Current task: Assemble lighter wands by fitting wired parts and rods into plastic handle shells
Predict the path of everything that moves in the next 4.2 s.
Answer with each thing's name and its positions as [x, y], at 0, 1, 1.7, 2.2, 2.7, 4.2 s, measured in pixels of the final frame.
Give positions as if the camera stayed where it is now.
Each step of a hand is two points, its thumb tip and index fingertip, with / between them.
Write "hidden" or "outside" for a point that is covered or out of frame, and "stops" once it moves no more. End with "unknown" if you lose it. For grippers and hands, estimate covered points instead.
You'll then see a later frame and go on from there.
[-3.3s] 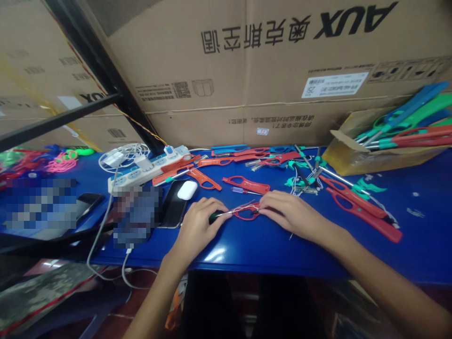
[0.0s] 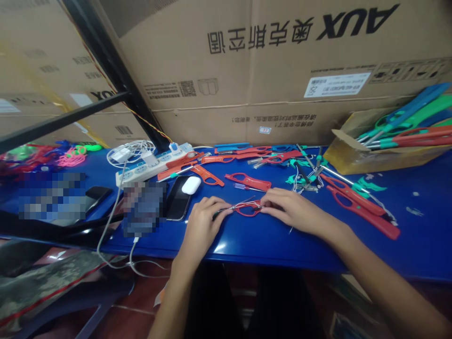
left hand: [231, 210]/[233, 209] [236, 213]/[238, 210] [235, 214]/[242, 205] [234, 214]/[245, 203] stops
right hand: [262, 209]/[263, 211] [258, 200]/[250, 200] [240, 195]/[235, 194] [262, 213]/[255, 205] [262, 210]/[253, 205] [259, 214]/[257, 208]

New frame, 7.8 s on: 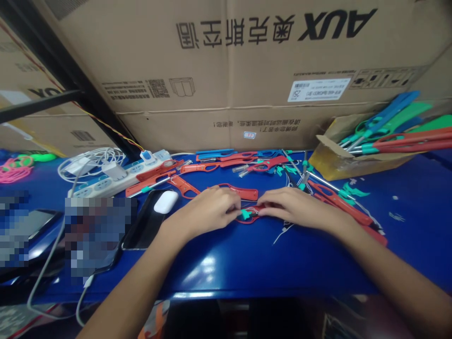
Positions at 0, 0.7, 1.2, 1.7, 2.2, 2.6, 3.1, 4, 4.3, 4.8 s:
left hand: [240, 213]/[237, 215] [244, 214]/[238, 213] [243, 212]/[236, 210] [243, 211]/[235, 211] [241, 209]/[235, 208] [241, 207]/[235, 208] [243, 209]/[236, 208] [241, 209]/[235, 209] [243, 204]/[237, 207] [245, 195]/[238, 195]
right hand: [259, 214]/[257, 212] [258, 210]/[256, 211] [258, 209]/[255, 210] [257, 209]/[255, 210] [257, 210]/[254, 210] [257, 210]/[254, 210] [258, 210]/[256, 211] [258, 210]/[256, 210] [258, 209]/[256, 210] [258, 211]/[248, 205]

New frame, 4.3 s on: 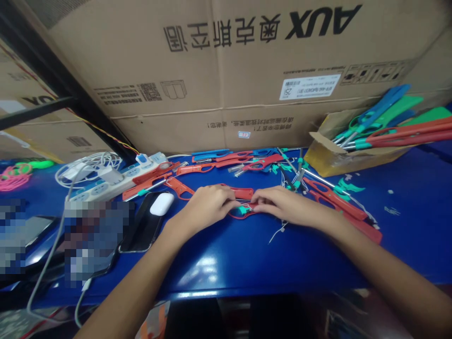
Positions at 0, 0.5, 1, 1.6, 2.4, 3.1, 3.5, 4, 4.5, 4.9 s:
red lighter handle shell with metal rod: [245, 212] [240, 212] [236, 212] [238, 216] [245, 214] stops
left hand: [239, 204]/[233, 207] [240, 194]/[234, 194] [222, 205]/[222, 206] [224, 212]/[225, 215] [226, 191]/[227, 192] [226, 200]/[224, 199] [215, 184]/[209, 188] [247, 188]/[246, 181] [226, 180]/[226, 182] [224, 175]/[223, 170]
right hand: [253, 208]/[252, 209] [252, 210]/[243, 204] [245, 221]/[238, 214] [248, 221]/[235, 214] [270, 186]/[284, 196] [291, 173]/[308, 182] [320, 174]/[321, 179] unknown

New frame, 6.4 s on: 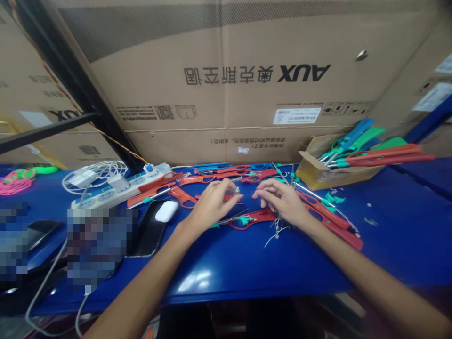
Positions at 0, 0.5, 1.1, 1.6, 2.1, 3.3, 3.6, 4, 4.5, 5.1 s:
small clear fuel tank: [234, 190] [243, 198] [246, 201] [247, 204] [248, 201] [251, 197] [259, 201] [258, 211] stops
left hand: [241, 196]/[236, 193] [247, 203]/[242, 198] [250, 205]/[249, 203] [251, 208]/[248, 205] [253, 206]/[250, 202] [248, 195]/[251, 201] [249, 209]/[244, 209] [245, 209]/[246, 215] [247, 209]/[252, 213] [247, 211]/[251, 216]
right hand: [258, 192]/[258, 191] [254, 196]/[252, 191] [255, 197]/[254, 199] [256, 202]/[255, 205] [257, 200]/[256, 204] [252, 203]/[242, 196] [261, 203]/[261, 213] [263, 215]/[258, 218] stops

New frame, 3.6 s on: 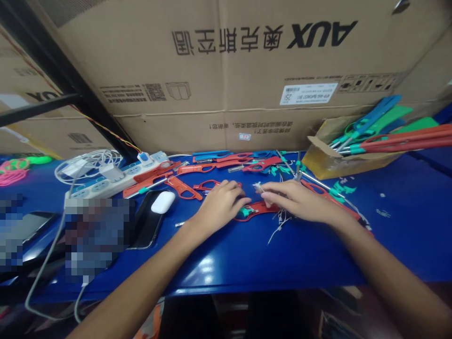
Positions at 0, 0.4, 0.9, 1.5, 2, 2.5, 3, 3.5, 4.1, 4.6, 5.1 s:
red lighter handle shell with metal rod: [248, 213] [247, 213] [246, 214] [247, 215] [246, 215] [245, 215] [245, 215] [245, 215] [244, 221] [239, 229] [239, 229]
teal plastic trigger: [246, 212] [244, 212] [244, 212] [245, 214] [244, 213] [243, 213] [243, 214] [242, 214] [241, 218] [238, 227] [236, 227]
small clear fuel tank: [261, 191] [260, 202] [258, 203] [258, 204] [256, 203] [254, 203] [254, 204] [255, 205] [258, 213] [256, 221] [253, 222]
left hand: [250, 199]/[245, 199] [246, 200]/[247, 206] [248, 199]/[253, 204] [248, 201]/[253, 206] [249, 199]/[251, 206] [248, 200]/[250, 206] [247, 200]/[248, 207] [246, 202]/[247, 207] [248, 231]/[238, 207] [239, 238]/[233, 225] [238, 238]/[233, 225]
right hand: [263, 194]/[263, 204] [265, 207]/[260, 209] [264, 207]/[258, 210] [262, 207]/[260, 212] [261, 207]/[254, 208] [258, 207]/[252, 207] [261, 206]/[252, 205] [258, 209]/[251, 211] [259, 213]/[257, 215] [258, 223]/[259, 223] [258, 221]/[253, 221]

